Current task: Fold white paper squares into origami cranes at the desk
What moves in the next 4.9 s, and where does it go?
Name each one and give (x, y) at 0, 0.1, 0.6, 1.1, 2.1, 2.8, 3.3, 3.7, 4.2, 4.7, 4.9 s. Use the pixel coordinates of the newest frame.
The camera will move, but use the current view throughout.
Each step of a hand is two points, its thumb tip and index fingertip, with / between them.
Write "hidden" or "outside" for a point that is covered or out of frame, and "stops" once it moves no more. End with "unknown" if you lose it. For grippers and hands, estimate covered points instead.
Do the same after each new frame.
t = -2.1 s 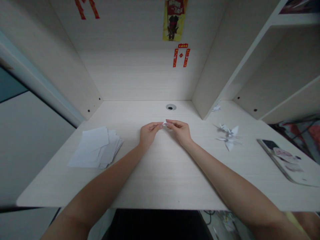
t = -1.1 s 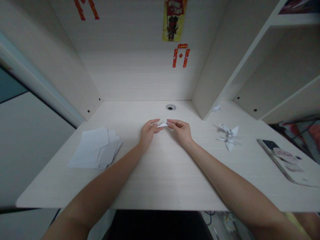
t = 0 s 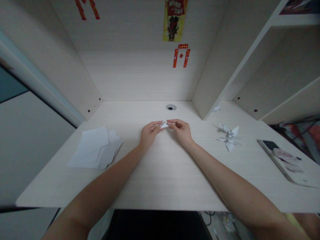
partly folded white paper crane: (164, 125) (165, 125) (164, 126) (166, 124) (166, 122) (170, 121) stops
left hand: (163, 126)/(163, 123) (164, 127)/(164, 125) (165, 128)/(164, 125) (166, 130)/(165, 127) (166, 129)/(165, 130) stops
right hand: (168, 124)/(167, 122) (168, 124)/(167, 122) (167, 125)/(166, 123) (166, 126)/(171, 112) (166, 124)/(165, 127) (169, 121)/(170, 128) (166, 123)/(166, 129) (168, 121)/(167, 128) (167, 123)/(164, 128) stops

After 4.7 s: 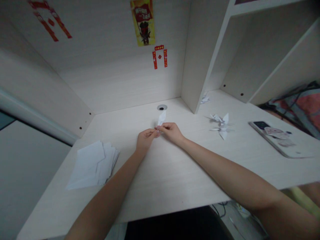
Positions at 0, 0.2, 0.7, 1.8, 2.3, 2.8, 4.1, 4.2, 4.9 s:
partly folded white paper crane: (161, 120) (161, 120) (161, 120) (155, 126) (154, 126) (153, 126) (154, 126) (154, 126) (156, 128)
left hand: (159, 131)/(159, 132) (160, 131)/(159, 133) (160, 132)/(160, 133) (155, 129)/(152, 127) (155, 129)/(153, 128) (156, 130)/(152, 130) (156, 129)/(152, 131) (155, 129)/(152, 130) (154, 130)/(154, 126)
right hand: (156, 128)/(158, 133) (157, 127)/(159, 132) (158, 124)/(158, 131) (158, 127)/(155, 128) stops

